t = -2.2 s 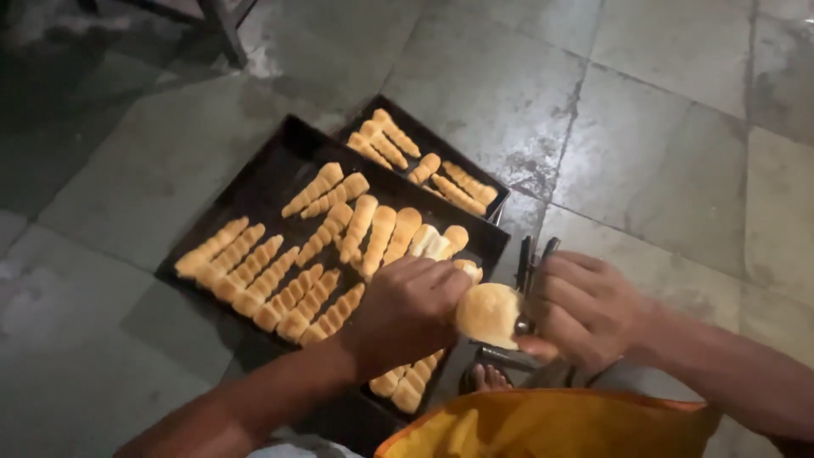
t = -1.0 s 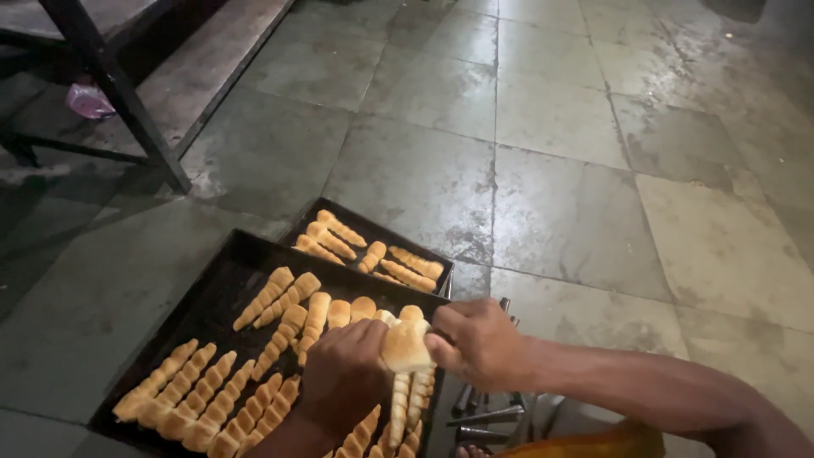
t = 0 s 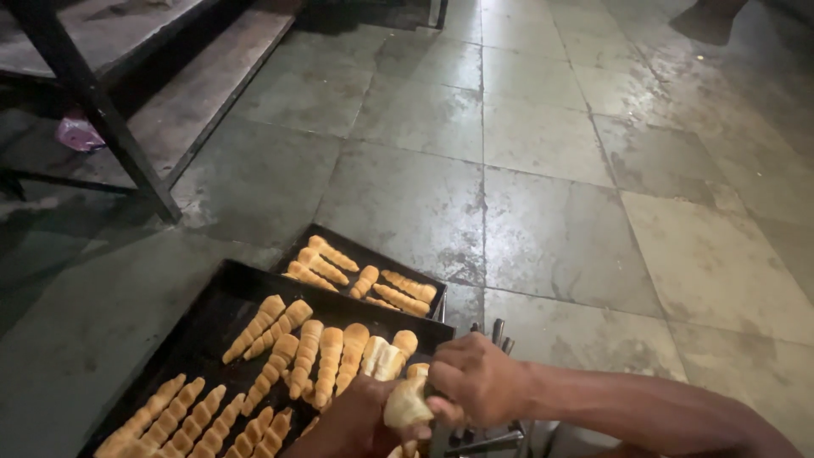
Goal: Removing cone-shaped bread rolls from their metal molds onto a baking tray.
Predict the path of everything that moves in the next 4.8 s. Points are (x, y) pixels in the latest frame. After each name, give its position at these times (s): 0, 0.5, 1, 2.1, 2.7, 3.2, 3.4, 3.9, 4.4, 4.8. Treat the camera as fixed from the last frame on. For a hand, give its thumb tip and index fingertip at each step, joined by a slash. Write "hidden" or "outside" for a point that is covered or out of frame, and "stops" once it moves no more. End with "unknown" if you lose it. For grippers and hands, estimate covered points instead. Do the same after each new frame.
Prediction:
cone-shaped bread roll: (407, 405) (411, 399) (421, 410) (245, 319) (246, 339) stops
metal cone mold: hidden hidden hidden (542, 338) (533, 375) stops
cone-shaped bread roll: (140, 417) (140, 417) (140, 417) (140, 417) (140, 417) (189, 395) (199, 398) (271, 322) (389, 326) (538, 281)
left hand: (412, 411)/(403, 405) (433, 428)/(430, 417) (425, 455)/(435, 429) (273, 323)/(262, 325) (238, 342)/(230, 330) (218, 404)/(203, 391) (212, 404)/(200, 398) (255, 308)/(217, 276) (348, 295)/(332, 284) (414, 348)/(411, 343)
right hand: (432, 397)/(455, 388) (438, 391)/(457, 382) (434, 431)/(455, 388) (574, 307)/(582, 330) (613, 408)/(621, 423) (541, 377)/(547, 370) (510, 365)/(513, 351) (418, 357)/(423, 313) (400, 325)/(401, 285) (552, 263)/(557, 241)

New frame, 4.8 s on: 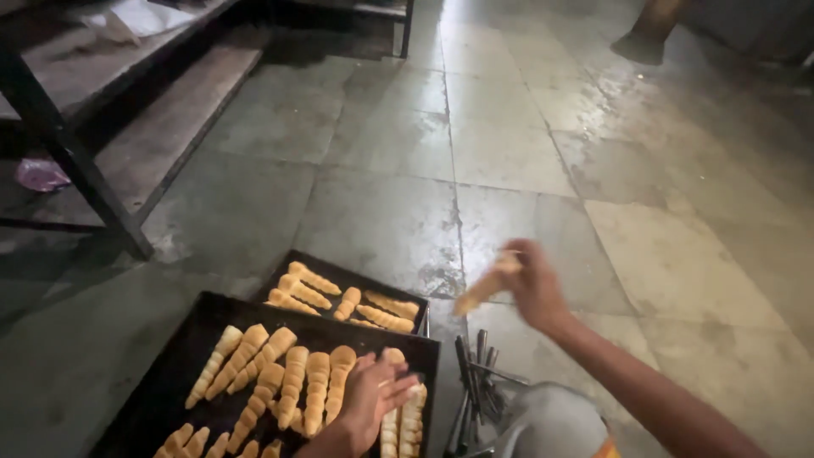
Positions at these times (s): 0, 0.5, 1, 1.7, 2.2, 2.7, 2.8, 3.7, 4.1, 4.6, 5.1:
cone-shaped bread roll: (487, 284) hidden hidden (405, 361) (393, 362) (382, 348) (384, 346) (394, 408) (411, 400) (416, 441) (414, 418)
metal cone mold: hidden hidden hidden hidden hidden hidden hidden (433, 374) (454, 371) (442, 398) (438, 367)
left hand: (384, 357)/(382, 353) (378, 413)/(381, 413) (387, 405)/(389, 406) (425, 327)/(401, 303) (412, 329)/(389, 316) (406, 323)/(389, 298) (406, 323)/(387, 301) (437, 418)/(430, 373) (431, 398)/(421, 364) outside/(449, 426) (433, 405)/(436, 382)
right hand: (505, 269)/(508, 249) (572, 394)/(588, 380) (581, 390)/(598, 374) (391, 290)/(417, 286) (385, 290)/(420, 298) (392, 288)/(404, 287) (393, 293)/(404, 289) (443, 384)/(434, 377) (455, 367)/(449, 368) (442, 397)/(438, 402) (451, 364)/(438, 369)

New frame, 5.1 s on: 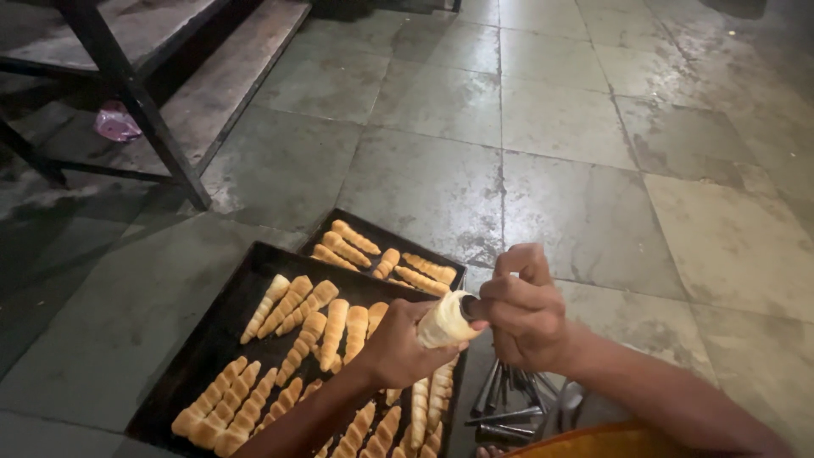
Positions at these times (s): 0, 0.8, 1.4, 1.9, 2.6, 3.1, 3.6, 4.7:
cone-shaped bread roll: (444, 322) (445, 353) (445, 344) (434, 339) (204, 348) (207, 368) (220, 368) (223, 370)
metal cone mold: (471, 307) (468, 319) (461, 304) (499, 281) (502, 289) hidden hidden (564, 406)
left hand: (465, 348)/(468, 328) (442, 413)/(443, 399) (452, 394)/(452, 383) (448, 363)/(447, 343) (225, 359)/(198, 369) (225, 382)/(199, 387) (232, 382)/(210, 381) (232, 402)/(225, 384)
right hand: (483, 305)/(470, 308) (467, 322)/(468, 325) (462, 297)/(459, 310) (542, 252)/(543, 249) (528, 205)/(522, 218) unknown

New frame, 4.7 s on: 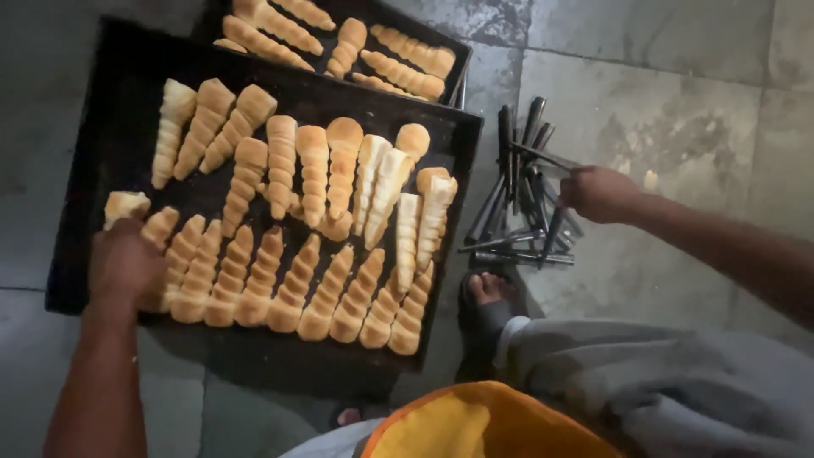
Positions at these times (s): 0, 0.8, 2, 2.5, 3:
cone-shaped bread roll: (125, 211) (96, 218) stops
metal cone mold: (555, 229) (560, 180) stops
cone-shaped bread roll: (156, 233) (430, 215) (644, 137) (548, 200) (496, 257)
left hand: (155, 253)/(136, 232) (425, 231)/(366, 160) (300, 261)/(281, 238) (533, 236)/(517, 160) (497, 295)/(488, 260)
right hand: (574, 204)/(571, 202) (475, 226)/(437, 204) (637, 136)/(688, 122) (550, 224)/(580, 149) (533, 235)/(551, 240)

